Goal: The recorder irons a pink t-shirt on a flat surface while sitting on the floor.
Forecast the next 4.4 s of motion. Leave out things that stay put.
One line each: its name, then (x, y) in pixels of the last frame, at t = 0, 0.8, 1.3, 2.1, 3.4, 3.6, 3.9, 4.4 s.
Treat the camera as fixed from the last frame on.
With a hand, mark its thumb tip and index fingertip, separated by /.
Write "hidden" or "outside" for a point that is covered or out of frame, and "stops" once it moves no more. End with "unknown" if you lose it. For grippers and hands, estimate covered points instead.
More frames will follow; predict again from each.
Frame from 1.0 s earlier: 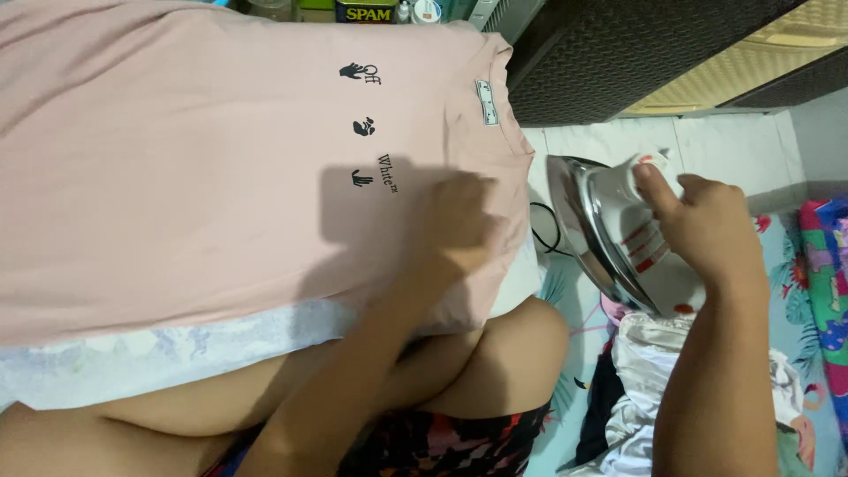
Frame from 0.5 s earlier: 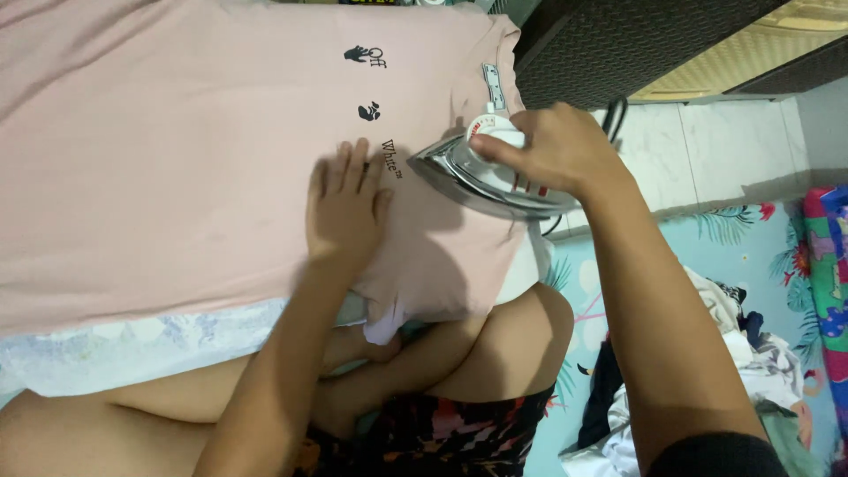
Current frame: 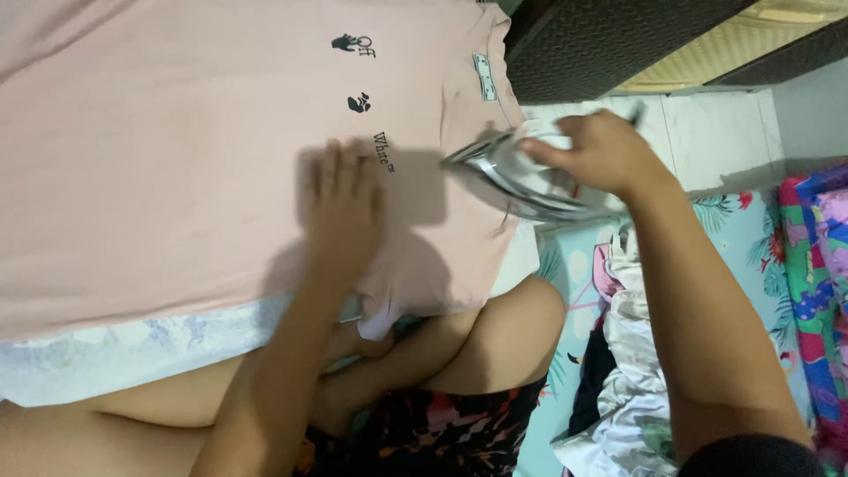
white and chrome clothes iron: (537, 179) (606, 187) (452, 161) (461, 181) (473, 187) (474, 180) (468, 166) (465, 156)
left hand: (385, 190)/(374, 159) (529, 262)/(525, 215) (343, 194)/(329, 166) (341, 195)/(327, 165) (327, 229)/(301, 186) stops
right hand: (532, 148)/(560, 154) (616, 121)/(639, 150) (421, 129)/(477, 142) (441, 169)/(480, 160) (453, 170)/(499, 161) (449, 150)/(493, 150) (441, 111)/(486, 126) (433, 97)/(479, 123)

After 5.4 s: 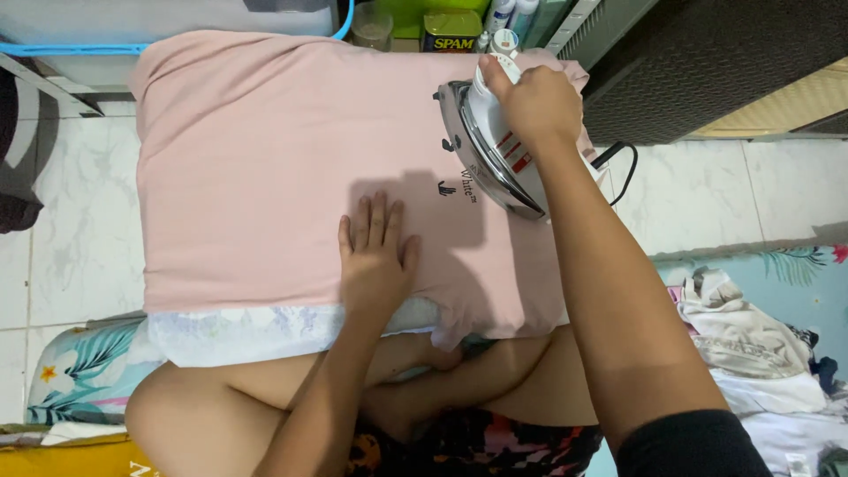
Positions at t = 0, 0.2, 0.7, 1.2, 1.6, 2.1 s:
white and chrome clothes iron: (501, 140) (496, 132) (503, 140) (514, 158) (737, 160) (770, 193)
left hand: (413, 238)/(395, 204) (413, 239)/(395, 204) (415, 241)/(396, 204) (419, 242)/(399, 204) (416, 245)/(395, 207) (545, 247)/(529, 198)
right hand: (483, 64)/(521, 99) (480, 51)/(514, 81) (488, 54)/(523, 83) (506, 80)/(531, 119) outside/(826, 123) (759, 214)/(782, 205)

